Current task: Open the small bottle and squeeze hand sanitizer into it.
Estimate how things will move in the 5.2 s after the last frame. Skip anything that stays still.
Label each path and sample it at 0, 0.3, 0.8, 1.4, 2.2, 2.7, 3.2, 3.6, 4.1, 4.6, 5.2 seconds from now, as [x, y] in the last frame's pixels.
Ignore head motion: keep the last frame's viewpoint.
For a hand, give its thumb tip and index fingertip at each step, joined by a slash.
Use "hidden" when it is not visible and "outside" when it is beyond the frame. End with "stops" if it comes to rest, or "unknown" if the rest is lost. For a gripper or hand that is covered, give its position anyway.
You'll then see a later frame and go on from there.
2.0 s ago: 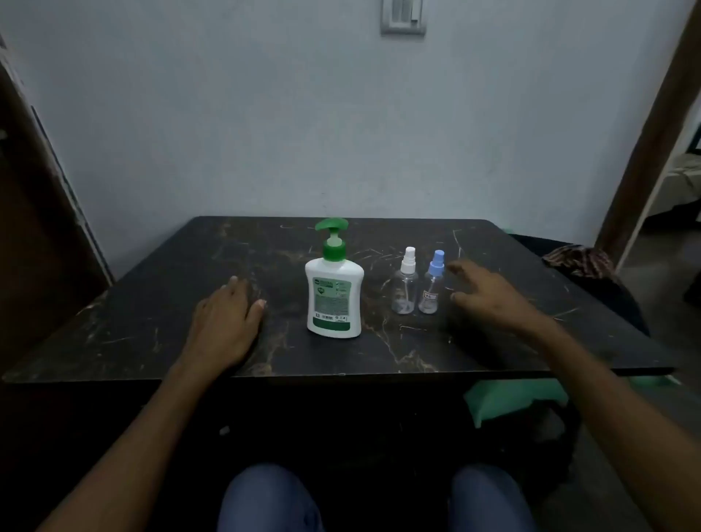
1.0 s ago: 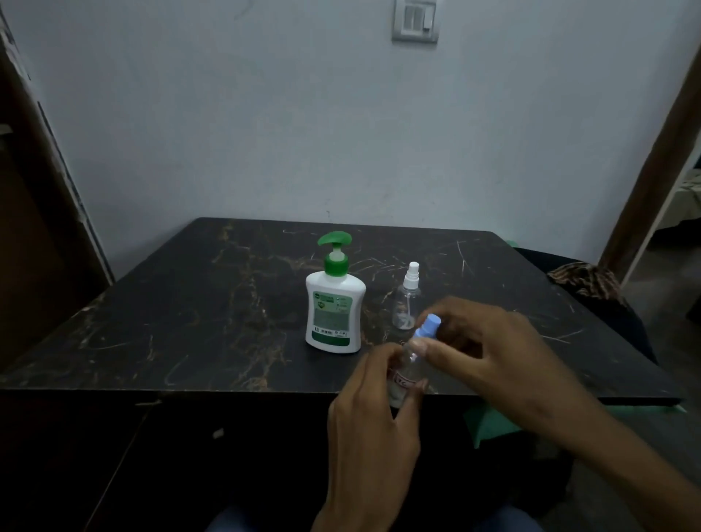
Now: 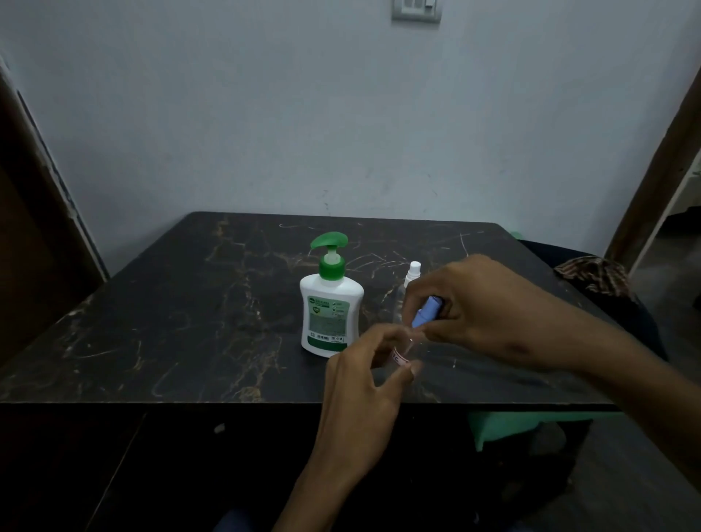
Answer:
small clear bottle with red-edged sticker: [402, 355] [416, 354] [373, 373] [361, 377] [313, 322] [291, 307] [290, 285] [291, 282] [292, 291] [295, 297] [289, 287]
blue spray cap with dip tube: [427, 313] [456, 300] [477, 316] [406, 335] stops
left hand: [415, 362]/[418, 340] [412, 366]/[415, 344] [383, 384]/[378, 362] [370, 393]/[367, 363] [314, 331]/[313, 315] [291, 315]/[294, 295] [293, 293]/[291, 281] [298, 292]/[288, 277] [305, 302]/[284, 288] [308, 311]/[283, 294] [302, 297]/[284, 282]
right hand: [417, 332]/[413, 332] [451, 320]/[437, 325] [468, 322]/[465, 312] [398, 340]/[408, 324] [316, 239]/[312, 225] [314, 203]/[317, 210] [323, 252]/[314, 233] [310, 254]/[318, 212] [324, 280]/[329, 247] [304, 274]/[315, 242] [311, 240]/[322, 221]

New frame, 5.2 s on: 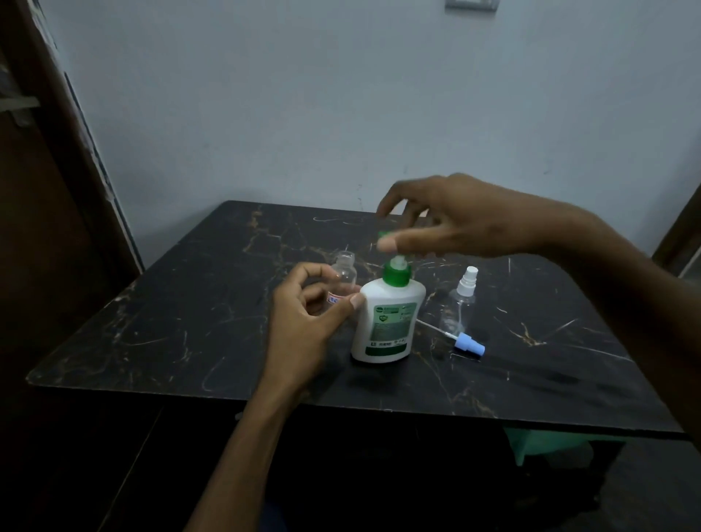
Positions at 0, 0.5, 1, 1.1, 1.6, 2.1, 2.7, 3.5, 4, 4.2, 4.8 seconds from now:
small clear bottle with red-edged sticker: [341, 286] [344, 273] [347, 270] [346, 268] [344, 267] [347, 270] [344, 270] [340, 268] stops
left hand: [357, 299]/[337, 282] [357, 283]/[350, 270] [357, 283]/[354, 257] [355, 280]/[351, 249] [355, 282]/[349, 250] [358, 285]/[354, 251] [354, 285]/[348, 248] [343, 287]/[344, 258] stops
right hand: [381, 242]/[385, 221] [376, 248]/[373, 246] [393, 186]/[384, 208] [393, 187]/[386, 206] [379, 208]/[379, 211] [380, 199]/[383, 214] [376, 209]/[378, 224] [377, 203]/[380, 217] [378, 205]/[384, 220] [378, 204]/[383, 220] [380, 198]/[383, 213]

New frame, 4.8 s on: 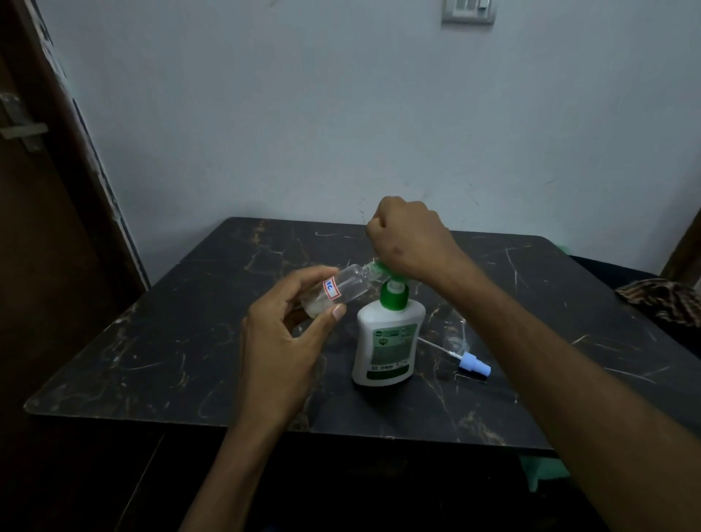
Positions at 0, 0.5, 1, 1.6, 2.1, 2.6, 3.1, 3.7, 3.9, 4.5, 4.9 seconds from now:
right hand: [377, 217]/[381, 231] [374, 225]/[374, 237] [371, 220]/[373, 229] [374, 226]/[374, 234] [375, 218]/[377, 228] [374, 228]/[375, 232] [376, 221]/[376, 225] [376, 227]/[377, 232] [375, 220]/[378, 224] [376, 232]/[376, 228] [373, 229]/[376, 226]

